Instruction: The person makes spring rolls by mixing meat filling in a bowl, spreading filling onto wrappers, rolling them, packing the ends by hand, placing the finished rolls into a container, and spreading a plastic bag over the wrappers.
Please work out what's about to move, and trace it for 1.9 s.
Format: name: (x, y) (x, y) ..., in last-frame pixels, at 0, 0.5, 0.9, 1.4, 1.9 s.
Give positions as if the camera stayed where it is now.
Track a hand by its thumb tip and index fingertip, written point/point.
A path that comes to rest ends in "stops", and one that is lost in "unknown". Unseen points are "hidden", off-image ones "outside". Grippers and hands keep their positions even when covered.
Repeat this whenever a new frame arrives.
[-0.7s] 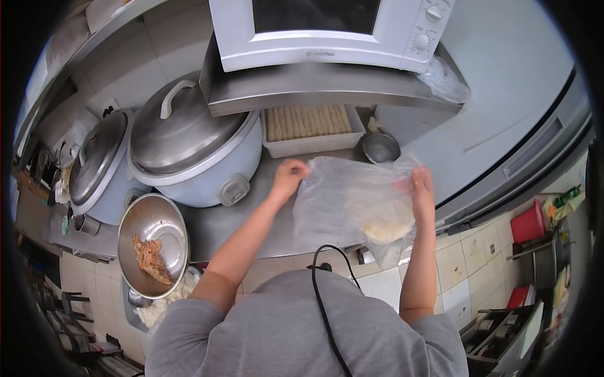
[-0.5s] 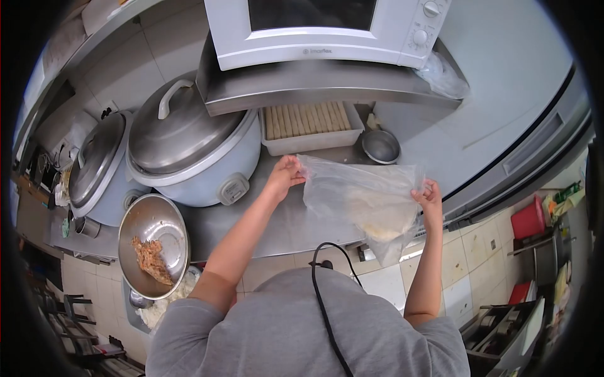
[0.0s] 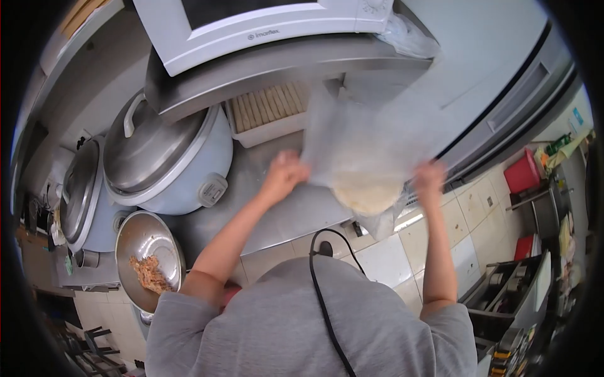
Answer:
clear plastic bag: (370, 132) (345, 192) (350, 180) (336, 147) (323, 132)
left hand: (299, 175)/(303, 171) (306, 149)/(302, 151) (278, 143)/(271, 139) (298, 130)/(296, 124) (271, 153)/(267, 142)
right hand: (420, 177)/(418, 172) (390, 167)/(392, 166) (396, 153)/(396, 152) (342, 112)/(343, 105) (338, 104)/(341, 103)

